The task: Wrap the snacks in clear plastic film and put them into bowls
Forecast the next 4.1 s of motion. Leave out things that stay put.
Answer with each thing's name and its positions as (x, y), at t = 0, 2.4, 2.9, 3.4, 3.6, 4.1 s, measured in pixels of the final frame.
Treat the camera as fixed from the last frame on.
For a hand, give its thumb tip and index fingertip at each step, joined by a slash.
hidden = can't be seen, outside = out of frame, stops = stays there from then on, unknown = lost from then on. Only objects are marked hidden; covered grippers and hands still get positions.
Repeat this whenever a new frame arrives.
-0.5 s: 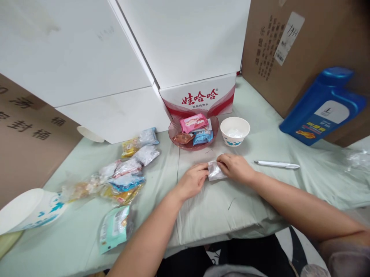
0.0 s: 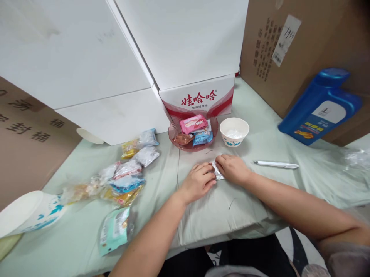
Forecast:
clear plastic film: (217, 171) (233, 133) stops
blue snack packet: (148, 138) (146, 141) (147, 143) (137, 137) (166, 165) (214, 178)
clear plastic film: (148, 138) (146, 141) (147, 143) (138, 137) (166, 165) (214, 176)
left hand: (213, 179)/(216, 178) (204, 174)/(207, 168) unknown
right hand: (218, 163)/(218, 163) (145, 140)/(147, 136) (148, 142)/(152, 137) (146, 140)/(145, 137) (183, 159)/(176, 157) (228, 168)/(220, 165)

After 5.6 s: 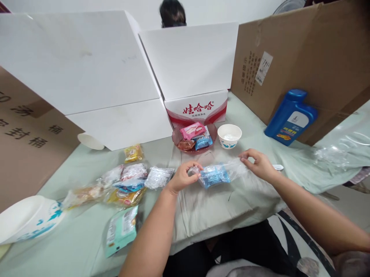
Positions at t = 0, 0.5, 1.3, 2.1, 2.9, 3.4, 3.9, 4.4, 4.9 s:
blue snack packet: (214, 175) (223, 173) (227, 180) (251, 202) (197, 139) (203, 142) stops
clear plastic film: (220, 172) (222, 173) (215, 179) (224, 188) (223, 179) (219, 184) (218, 182) (223, 191) (211, 185)
left hand: (201, 175)/(202, 171) (201, 194)/(204, 192) (195, 172)/(200, 168) (205, 172)/(208, 166) (214, 203)/(218, 177) (205, 201)/(214, 176) (203, 187)/(205, 181) (192, 215)/(194, 217) (183, 188)/(179, 180)
right hand: (241, 158)/(239, 158) (233, 188)/(233, 188) (220, 177)/(219, 174) (259, 207)/(241, 189) (196, 142)/(189, 135) (216, 175)/(208, 161) (249, 211)/(234, 187) (263, 193)/(258, 195) (235, 166)/(234, 167)

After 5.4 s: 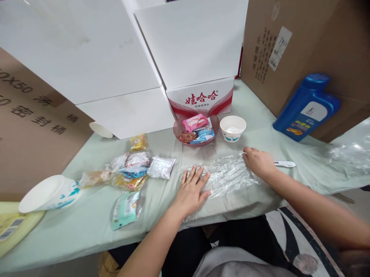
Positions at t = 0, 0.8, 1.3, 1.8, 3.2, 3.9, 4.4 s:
clear plastic film: (223, 176) (217, 184) (220, 184) (217, 182) (222, 179) (213, 178) (213, 173)
left hand: (209, 190)/(210, 174) (192, 213)/(195, 202) (186, 196)/(188, 196) (182, 179)/(182, 174) (230, 212)/(231, 193) (224, 205)/(226, 192) (209, 171)/(210, 168)
right hand: (244, 155)/(245, 154) (254, 204)/(244, 194) (259, 181)/(252, 180) (248, 171)/(246, 164) (209, 153)/(209, 160) (211, 177)/(205, 173) (222, 205)/(213, 185)

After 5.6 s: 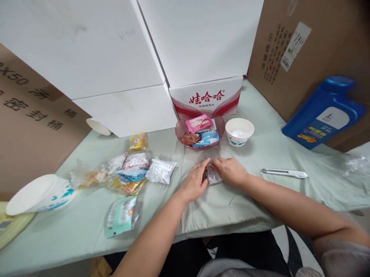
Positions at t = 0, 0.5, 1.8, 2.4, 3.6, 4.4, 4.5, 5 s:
clear plastic film: (213, 174) (216, 172) (240, 132) stops
white snack packet: (161, 171) (161, 171) (161, 171) (161, 171) (206, 169) (209, 169) (208, 170) (204, 162)
clear plastic film: (161, 171) (161, 171) (161, 171) (161, 171) (206, 169) (209, 169) (208, 170) (211, 161)
white utility knife: (284, 173) (284, 173) (284, 173) (284, 173) (276, 171) (265, 164) stops
left hand: (205, 179)/(210, 160) (213, 180)/(213, 182) (242, 135)/(243, 136) (215, 168)/(216, 159) (206, 181)/(202, 153) (206, 177)/(204, 155) (205, 176)/(204, 154) (199, 162)/(200, 156)
right hand: (213, 166)/(215, 167) (217, 161)/(220, 161) (223, 163)/(222, 159) (224, 166)/(221, 161) (276, 172)/(275, 171) (222, 182)/(213, 157) (211, 187)/(201, 156) (228, 151)/(228, 153)

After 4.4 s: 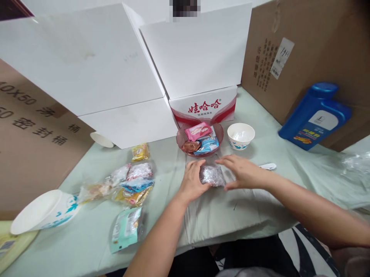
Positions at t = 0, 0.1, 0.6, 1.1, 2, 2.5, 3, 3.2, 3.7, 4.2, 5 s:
white snack packet: (212, 175) (210, 176) (206, 169) (209, 167) (208, 170) (213, 172) (212, 185) (210, 185) (211, 187) (201, 141) (200, 143)
clear plastic film: (212, 175) (210, 176) (213, 167) (209, 166) (209, 169) (214, 172) (211, 176) (203, 178) (211, 198) (210, 189) (213, 196)
left hand: (209, 183)/(206, 161) (207, 182)/(206, 160) (201, 169)/(201, 163) (182, 164)/(181, 166) (195, 169)/(196, 169) (202, 180)/(205, 173) (183, 165)/(180, 162) (175, 164)/(171, 157) (206, 198)/(213, 177) (207, 152)/(204, 147) (192, 243)/(198, 245)
right hand: (225, 187)/(215, 163) (214, 193)/(203, 163) (228, 156)/(229, 158) (236, 157)/(233, 155) (225, 171)/(223, 173) (226, 170)/(222, 171) (232, 151)/(228, 149) (217, 181)/(211, 173) (229, 207)/(210, 167) (228, 206)/(210, 171) (255, 235)/(235, 217)

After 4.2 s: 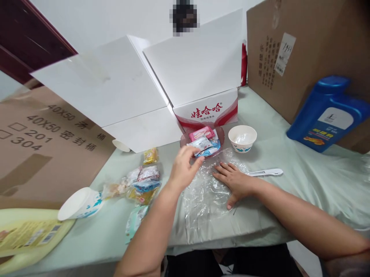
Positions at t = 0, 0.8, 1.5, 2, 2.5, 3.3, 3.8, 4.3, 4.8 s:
clear plastic film: (209, 192) (212, 199) (212, 195) (215, 192) (215, 192) (221, 201) (221, 195) (217, 195) (233, 212)
left hand: (204, 157)/(202, 151) (190, 243)/(197, 245) (186, 188)/(186, 183) (202, 193)/(202, 185) (217, 208)/(216, 186) (189, 225)/(195, 225) (189, 191)/(190, 188) (216, 213)/(213, 189) (231, 231)/(231, 211)
right hand: (228, 210)/(212, 174) (254, 242)/(234, 221) (237, 173)/(234, 172) (232, 175)/(233, 174) (219, 202)/(215, 182) (265, 223)/(256, 220) (250, 186)/(250, 185) (226, 227)/(218, 193) (274, 237)/(258, 230)

